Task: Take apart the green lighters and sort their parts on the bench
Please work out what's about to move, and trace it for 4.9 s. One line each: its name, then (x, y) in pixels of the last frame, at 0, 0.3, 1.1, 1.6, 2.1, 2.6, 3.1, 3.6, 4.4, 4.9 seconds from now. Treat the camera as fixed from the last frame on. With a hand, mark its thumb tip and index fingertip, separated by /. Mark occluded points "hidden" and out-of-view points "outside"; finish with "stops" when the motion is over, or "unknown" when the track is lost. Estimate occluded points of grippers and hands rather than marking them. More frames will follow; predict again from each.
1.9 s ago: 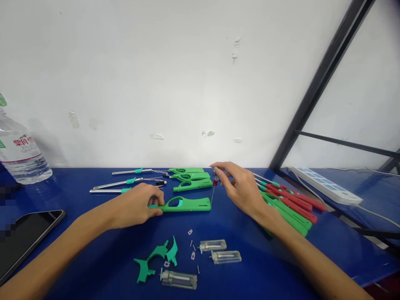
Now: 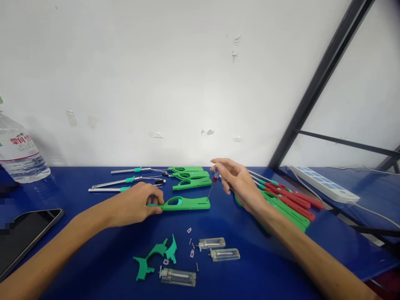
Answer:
small red-handled screwdriver: (214, 180) (215, 181) (214, 180) (215, 180) (216, 179) (216, 180) (214, 179) (213, 180) (217, 192) (216, 193)
right hand: (217, 165)/(211, 164) (217, 165)/(212, 171) (218, 165)/(213, 170) (216, 166)/(213, 168) (221, 161)/(213, 163) (218, 164)/(212, 163) (221, 162)/(211, 161) (213, 167)/(207, 175) (212, 196)/(213, 203) (211, 202)/(213, 204)

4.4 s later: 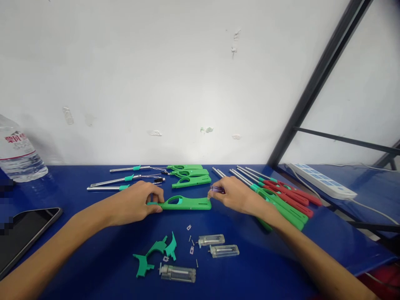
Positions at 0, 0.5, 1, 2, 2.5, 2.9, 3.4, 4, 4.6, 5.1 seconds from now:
small red-handled screwdriver: (216, 190) (215, 191) (217, 188) (216, 191) (215, 192) (215, 192) (213, 192) (214, 192) (216, 193) (217, 176)
right hand: (211, 194)/(213, 201) (210, 199)/(212, 202) (208, 195)/(211, 199) (212, 199)/(213, 197) (210, 200)/(212, 198) (209, 200)/(212, 198) (208, 198)/(211, 196) (209, 199)/(214, 199) (210, 203)/(215, 206) (213, 167)/(212, 180)

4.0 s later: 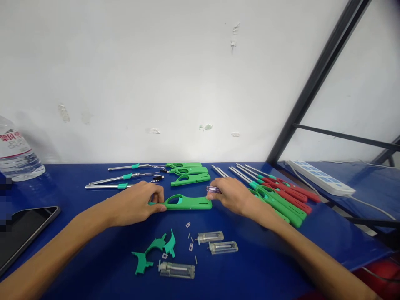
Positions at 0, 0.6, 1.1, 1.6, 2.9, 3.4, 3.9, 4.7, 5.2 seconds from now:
small red-handled screwdriver: (213, 189) (215, 190) (215, 174) (215, 177) (214, 177) (214, 178) (213, 179) (210, 174) (210, 175)
right hand: (207, 197)/(213, 197) (208, 200)/(213, 203) (211, 164)/(211, 177) (209, 166)/(214, 181) (208, 168)/(215, 183) (207, 168)/(218, 184) (205, 171)/(211, 166) (210, 174)/(203, 154) (212, 176)/(202, 157)

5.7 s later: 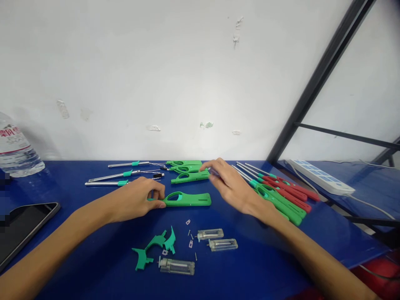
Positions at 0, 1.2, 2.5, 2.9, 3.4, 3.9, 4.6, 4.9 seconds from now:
green utility lighter: (182, 200) (182, 199) (183, 202) (183, 200) (184, 199) (184, 197) (183, 191) (183, 191)
small red-handled screwdriver: (212, 173) (215, 189) (219, 185) hidden hidden hidden hidden hidden
left hand: (167, 204)/(160, 207) (167, 203)/(159, 207) (167, 204)/(160, 207) (168, 203)/(161, 206) (168, 200)/(162, 202) (169, 197)/(162, 198) (171, 186)/(164, 189) (171, 187)/(174, 179)
right hand: (212, 174)/(200, 166) (210, 192)/(208, 196) (210, 191)/(212, 195) (211, 196)/(217, 201) (211, 197)/(215, 202) (212, 198)/(216, 202) (207, 195)/(211, 198) (207, 195)/(211, 197)

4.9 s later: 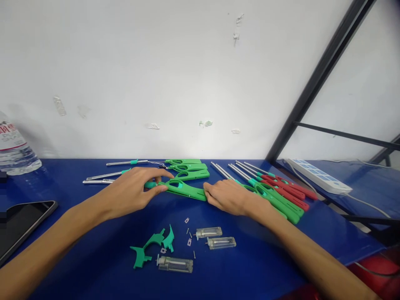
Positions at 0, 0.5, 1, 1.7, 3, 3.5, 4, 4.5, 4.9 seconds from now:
green utility lighter: (181, 189) (180, 189) (181, 191) (180, 191) (180, 191) (182, 189) (183, 179) (181, 175) (181, 178)
left hand: (169, 185)/(173, 177) (170, 188)/(175, 180) (172, 191)/(175, 183) (168, 191)/(173, 183) (169, 190)/(173, 181) (170, 190)/(178, 182) (169, 182)/(177, 175) (166, 175)/(172, 167) (168, 179)/(175, 171)
right hand: (206, 193)/(210, 196) (205, 195)/(209, 196) (206, 193)/(210, 195) (204, 194)/(208, 196) (204, 196)/(208, 198) (205, 191)/(209, 193) (206, 181)/(209, 184) stops

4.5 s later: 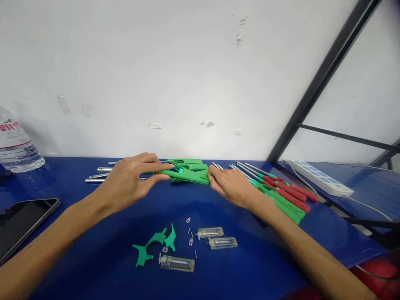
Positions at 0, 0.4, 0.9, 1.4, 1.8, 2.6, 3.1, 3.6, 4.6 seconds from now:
green utility lighter: (183, 174) (183, 178) (184, 179) (184, 180) (180, 171) (182, 174) (187, 181) (185, 193) (185, 198)
left hand: (169, 175)/(175, 166) (171, 178)/(177, 170) (172, 178)/(177, 171) (172, 181)/(177, 173) (167, 173)/(172, 164) (170, 175)/(174, 166) (176, 181)/(182, 172) (171, 194)/(171, 191) (169, 200)/(165, 202)
right hand: (210, 178)/(212, 180) (209, 179)/(213, 183) (206, 185)/(209, 186) (207, 183)/(210, 184) (207, 188)/(210, 194) (215, 191)/(212, 185) (195, 193)/(192, 178) (193, 201)/(193, 188) (193, 194)/(192, 185)

